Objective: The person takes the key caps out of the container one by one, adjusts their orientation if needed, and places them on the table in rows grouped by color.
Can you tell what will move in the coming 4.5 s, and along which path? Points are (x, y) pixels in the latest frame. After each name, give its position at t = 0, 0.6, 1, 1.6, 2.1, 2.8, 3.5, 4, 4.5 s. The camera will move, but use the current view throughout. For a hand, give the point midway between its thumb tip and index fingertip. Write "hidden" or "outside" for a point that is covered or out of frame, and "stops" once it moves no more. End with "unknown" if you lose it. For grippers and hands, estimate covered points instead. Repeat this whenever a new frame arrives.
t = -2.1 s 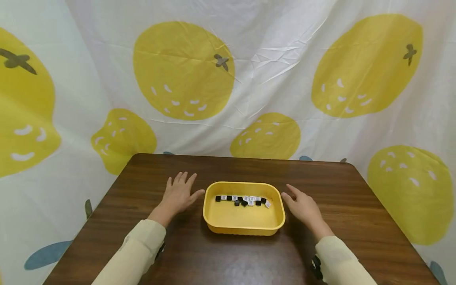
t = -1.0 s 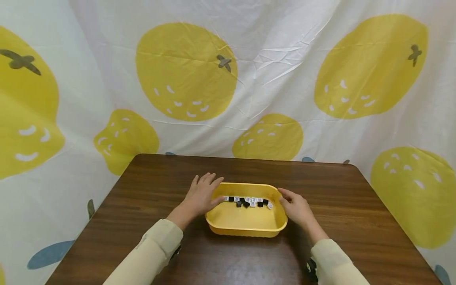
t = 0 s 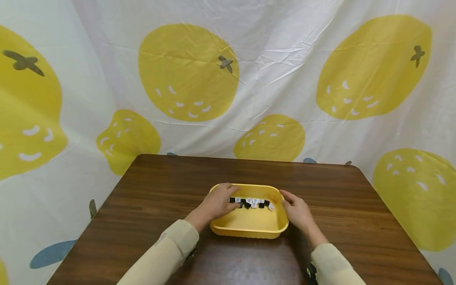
black key cap: (241, 206) (241, 206) (241, 206) (241, 206) (240, 207) (241, 203) (217, 185) (191, 188) (187, 197)
left hand: (242, 194) (243, 198) (242, 203) (242, 202) (243, 205) (243, 201) (221, 184) (195, 186) (191, 195)

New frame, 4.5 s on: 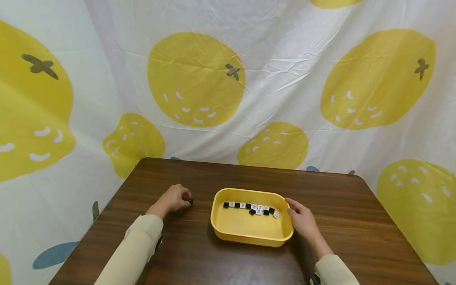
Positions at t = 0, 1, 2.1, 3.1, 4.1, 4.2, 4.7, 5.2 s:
black key cap: (226, 205) (226, 205) (226, 205) (226, 205) (227, 206) (227, 205) (229, 201) (232, 194)
left hand: (194, 199) (194, 201) (212, 190) (231, 198) (229, 204) (229, 204) (233, 199) (235, 192)

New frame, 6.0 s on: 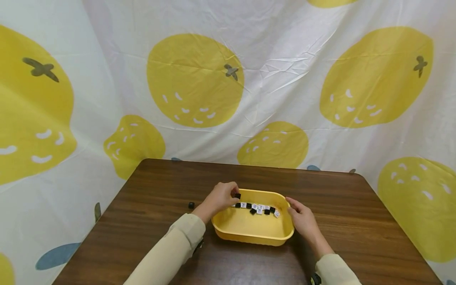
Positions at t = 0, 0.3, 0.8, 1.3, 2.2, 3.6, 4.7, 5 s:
black key cap: (237, 196) (238, 195) (238, 193) (226, 188) (186, 195) (187, 204) stops
left hand: (241, 194) (242, 194) (242, 189) (231, 186) (192, 192) (192, 200) (233, 187) (249, 193)

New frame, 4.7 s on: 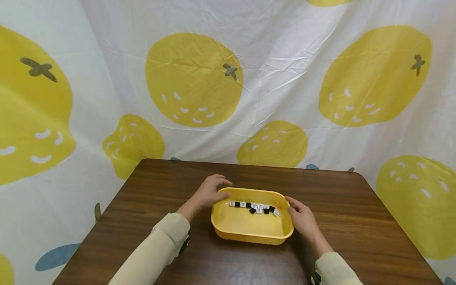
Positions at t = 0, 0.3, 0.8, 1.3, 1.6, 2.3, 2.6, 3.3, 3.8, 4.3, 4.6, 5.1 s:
black key cap: (253, 211) (253, 211) (253, 211) (250, 215) (250, 216) (249, 212) (250, 210) (250, 203) (248, 202) (239, 195) (229, 189) (205, 186)
left hand: (233, 187) (249, 193) (252, 205) (251, 211) (252, 213) (251, 210) (251, 207) (252, 201) (251, 198) (243, 192) (233, 187) (210, 184)

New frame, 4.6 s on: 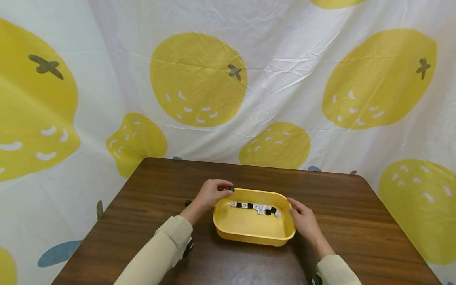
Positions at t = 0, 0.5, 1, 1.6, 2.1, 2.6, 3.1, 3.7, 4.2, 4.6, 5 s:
black key cap: (232, 189) (208, 185) (188, 189) (180, 200) (183, 202) stops
left hand: (235, 187) (213, 184) (194, 187) (186, 198) (188, 199) (189, 197) (205, 185) (249, 195) (251, 203) (251, 206) (252, 208)

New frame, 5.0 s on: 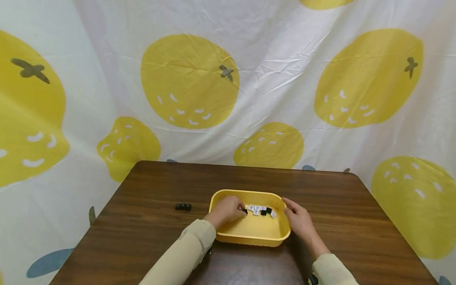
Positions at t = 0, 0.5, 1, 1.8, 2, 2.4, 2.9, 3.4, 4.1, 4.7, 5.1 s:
black key cap: (245, 211) (245, 207) (246, 204) (241, 202) (238, 202) (233, 197) (219, 190) (197, 188) (172, 201) (172, 206) (172, 206)
left hand: (247, 209) (246, 205) (249, 203) (243, 200) (241, 199) (236, 195) (224, 189) (202, 186) (179, 198) stops

